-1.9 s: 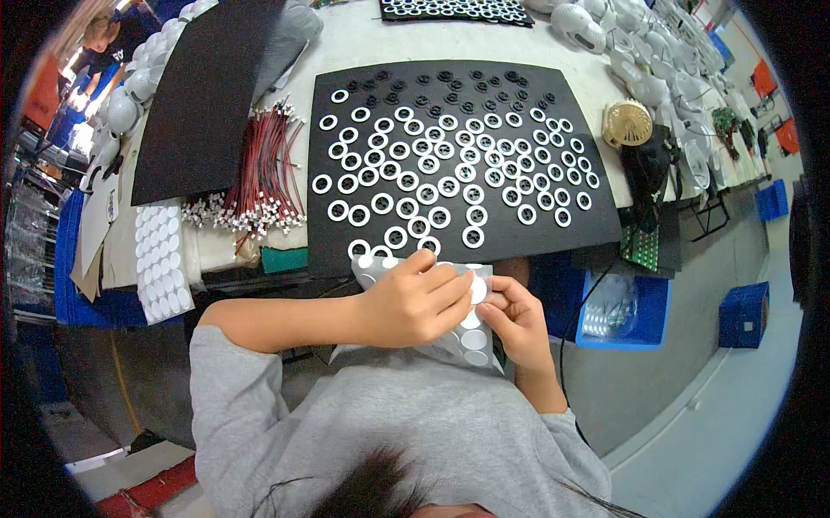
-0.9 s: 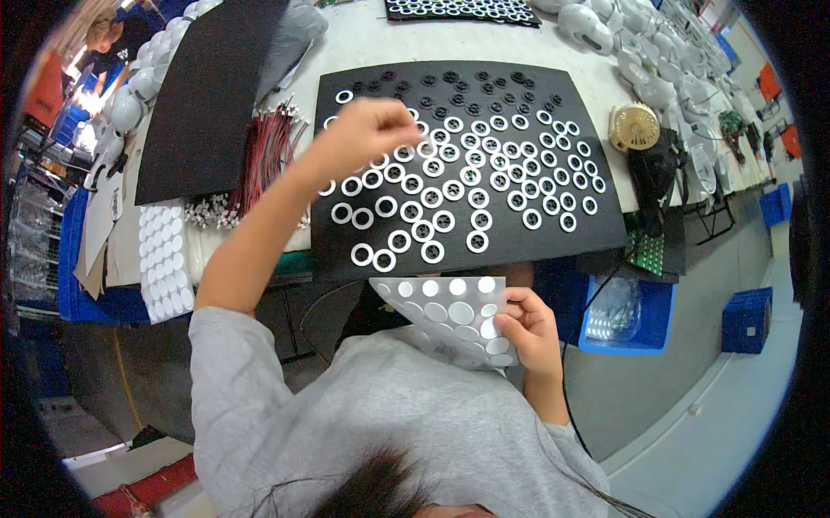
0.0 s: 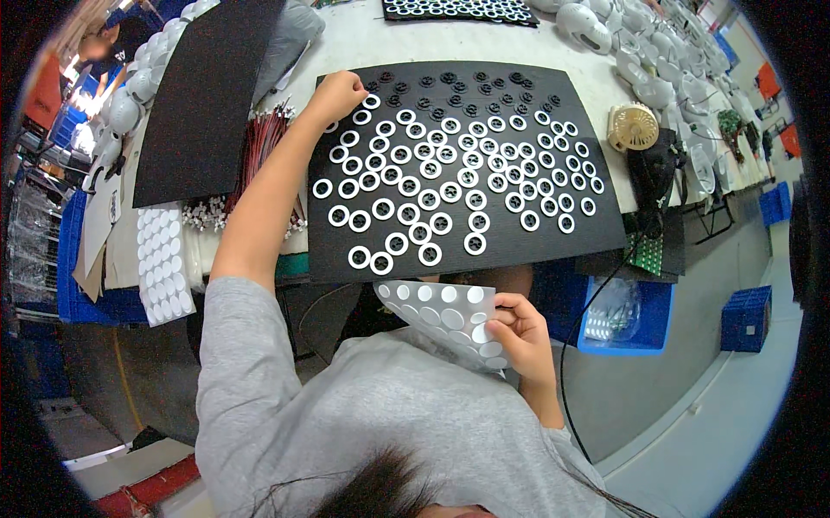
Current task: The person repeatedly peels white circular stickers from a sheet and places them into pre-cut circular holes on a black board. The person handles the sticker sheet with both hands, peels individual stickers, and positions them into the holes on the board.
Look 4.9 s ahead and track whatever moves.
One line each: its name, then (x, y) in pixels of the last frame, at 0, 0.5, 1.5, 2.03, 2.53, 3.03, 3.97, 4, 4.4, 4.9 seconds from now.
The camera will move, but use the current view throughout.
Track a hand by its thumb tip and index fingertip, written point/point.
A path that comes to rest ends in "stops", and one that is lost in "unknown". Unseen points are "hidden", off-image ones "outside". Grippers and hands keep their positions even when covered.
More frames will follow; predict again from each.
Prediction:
translucent sheet of white round stickers: (447, 319) (439, 322) (442, 322) (461, 330) (459, 327) (470, 302) (466, 310) (466, 309) (463, 312) (476, 316)
white ring sticker: hidden hidden hidden hidden hidden (418, 112) (396, 99) stops
left hand: (364, 94)/(356, 94) (360, 93)/(352, 92) (393, 111)/(382, 108) (466, 323)/(460, 306) (457, 316)/(448, 305) (405, 115)/(396, 114) (387, 97)/(379, 97) (388, 97)/(378, 97) (383, 91)/(374, 89) (464, 327)/(456, 306)
right hand: (489, 325)/(489, 301) (483, 328)/(480, 306) (486, 327)/(485, 305) (492, 323)/(499, 305) (490, 319)/(497, 301) (513, 315)/(519, 296) (505, 321)/(511, 304) (506, 321)/(511, 304) (503, 324)/(509, 306) (513, 313)/(513, 280)

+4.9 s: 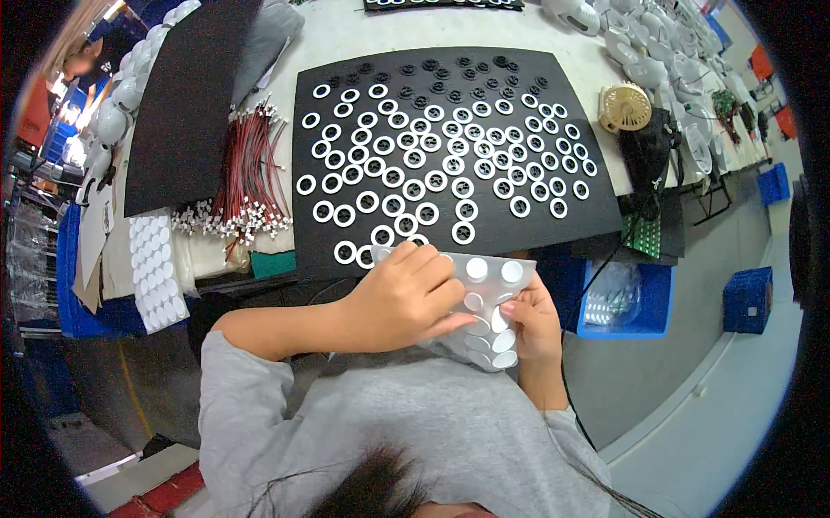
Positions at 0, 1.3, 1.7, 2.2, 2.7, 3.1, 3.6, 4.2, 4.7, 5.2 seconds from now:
translucent sheet of white round stickers: (467, 308) (497, 298) (491, 293) (484, 294) (476, 299) (471, 300) (491, 296) (484, 319) (483, 299) (481, 313)
left hand: (455, 320)/(444, 299) (328, 76)/(324, 82) (333, 77)/(328, 80) (326, 80)/(320, 84) (326, 77)/(319, 80) (374, 86)/(364, 79) (463, 300)/(450, 276) (452, 336)/(449, 314) (454, 312)/(436, 287) (447, 314)/(446, 305)
right hand: (505, 303)/(504, 269) (534, 309)/(549, 267) (528, 305)/(541, 266) (521, 304)/(533, 265) (514, 308)/(526, 269) (517, 300)/(515, 267) (521, 310)/(516, 268) (510, 318)/(511, 287) (506, 318)/(511, 276) (511, 312)/(496, 270)

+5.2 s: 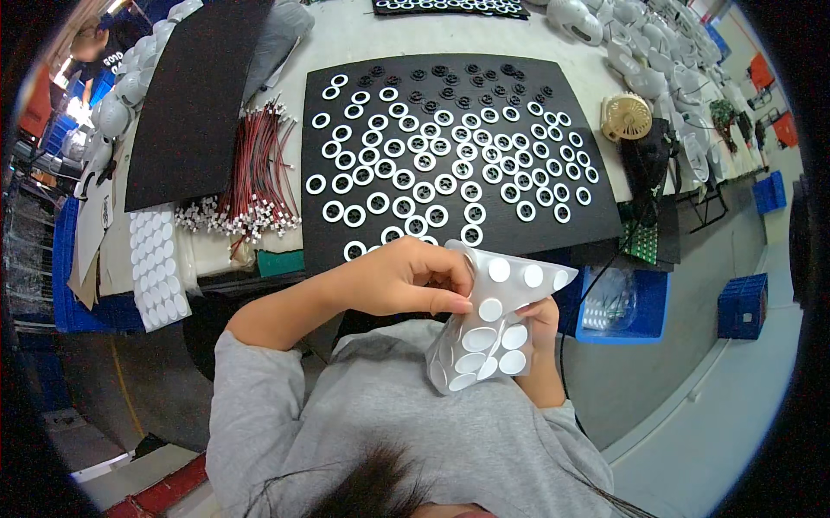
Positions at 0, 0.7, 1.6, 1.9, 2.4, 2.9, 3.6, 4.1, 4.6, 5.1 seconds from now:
translucent sheet of white round stickers: (490, 313) (514, 285) (503, 296) (507, 278) (520, 284) (507, 285) (541, 275) (524, 282) (517, 286) (520, 277)
white ring sticker: hidden hidden hidden hidden hidden hidden (413, 86) (390, 81) stops
left hand: (460, 313)/(459, 305) (364, 77)/(360, 80) (356, 76)/(346, 74) (466, 169)/(436, 162) (486, 304)/(477, 288) (483, 313)/(470, 296) (397, 88)/(391, 94) (381, 79)/(374, 82) (383, 82)/(371, 82) (445, 108)/(423, 108)
right hand: (517, 314)/(502, 273) (560, 306)/(561, 271) (547, 307)/(545, 276) (553, 292)/(541, 261) (548, 292)/(536, 261) (540, 294)/(531, 261) (580, 289)/(571, 260) (569, 295)/(561, 266) (564, 295)/(557, 265) (567, 291)/(552, 259)

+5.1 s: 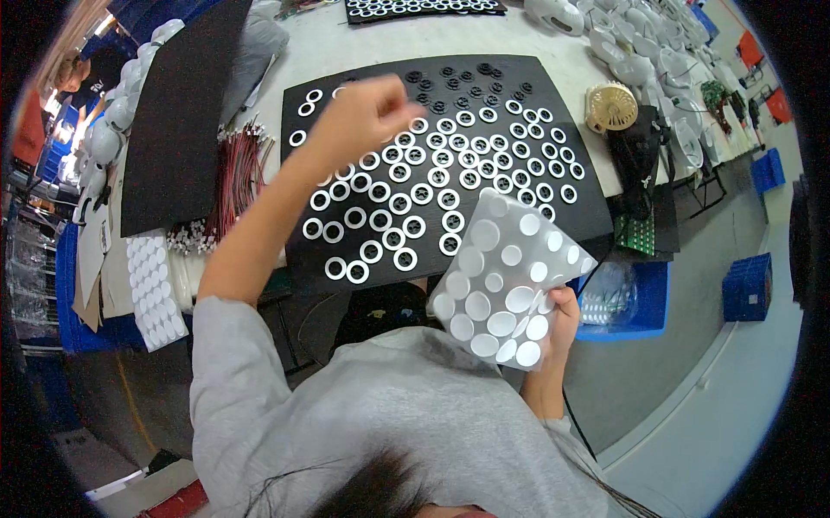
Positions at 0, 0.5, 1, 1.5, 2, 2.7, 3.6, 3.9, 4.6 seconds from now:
translucent sheet of white round stickers: (506, 281) (506, 294) (502, 327) (540, 278) (533, 284) (513, 291) (502, 295) (510, 284) (499, 322)
white ring sticker: hidden hidden hidden (371, 100) (350, 78) (347, 79) stops
left hand: (415, 116)/(394, 118) (477, 302)/(457, 286) (468, 345)/(469, 337) (360, 106)/(360, 108) (341, 80)/(342, 82) (343, 75)/(332, 83) (335, 65)/(324, 62) (463, 223)/(442, 215) (471, 306)/(459, 305)
right hand: (555, 293)/(538, 261) (537, 319)/(520, 270) (518, 312)/(489, 279) (574, 299)/(566, 267) (569, 310)/(564, 280) (555, 313)/(547, 280) (544, 311)/(535, 279) (555, 299)/(535, 264) (552, 304)/(530, 280)

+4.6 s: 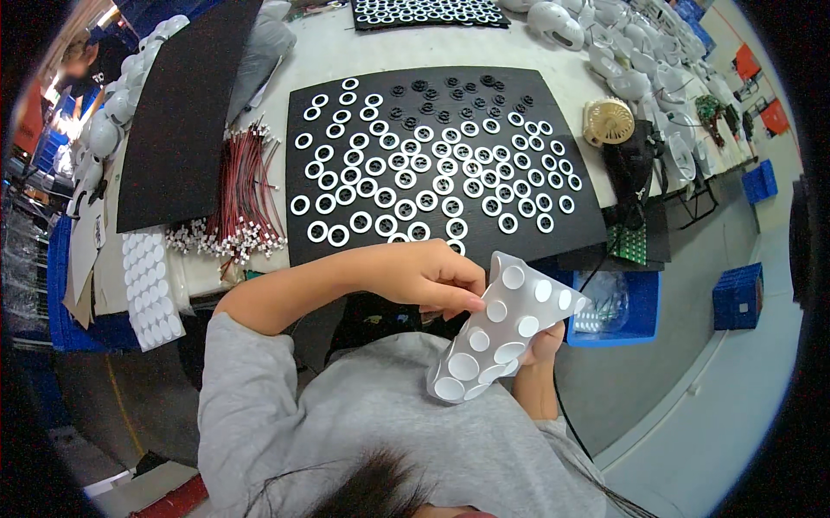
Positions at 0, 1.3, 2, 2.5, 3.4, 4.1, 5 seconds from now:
translucent sheet of white round stickers: (501, 326) (507, 296) (496, 303) (496, 298) (496, 291) (499, 233) (481, 236)
left hand: (476, 310)/(463, 309) (386, 107)/(375, 114) (395, 104)/(394, 100) (394, 103)/(403, 87) (389, 131)/(397, 113) (517, 314)/(506, 291) (498, 308)/(483, 286)
right hand: (550, 310)/(529, 287) (551, 312)/(541, 279) (540, 317)/(527, 281) (539, 309)/(527, 279) (535, 308)/(526, 277) (542, 285)/(517, 254) (528, 279)/(501, 252)

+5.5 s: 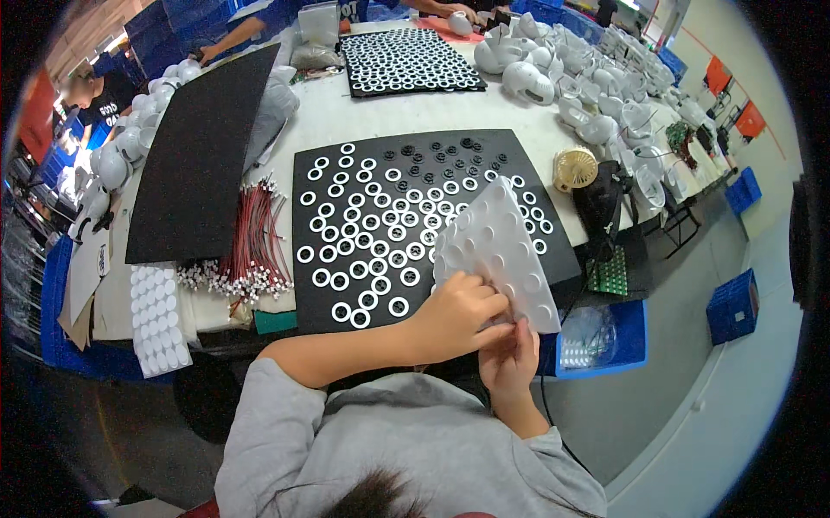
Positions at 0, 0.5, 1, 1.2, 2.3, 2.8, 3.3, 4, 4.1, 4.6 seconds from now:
translucent sheet of white round stickers: (497, 262) (511, 264) (549, 285) (545, 287) (525, 296) (521, 297) (519, 298) (516, 300) stops
white ring sticker: hidden (511, 319) (383, 151) (386, 153) (382, 150) (382, 154) (382, 159) hidden hidden hidden
left hand: (505, 331)/(495, 315) (498, 321)/(495, 315) (376, 146)/(372, 148) (380, 148)/(376, 151) (375, 146)/(372, 147) (378, 148)/(374, 144) (376, 155)/(371, 154) (387, 155)/(383, 155) (386, 161)/(382, 162) (388, 172)/(389, 160)
right hand: (528, 320)/(506, 291) (547, 306)/(523, 282) (589, 311)/(575, 287) unknown

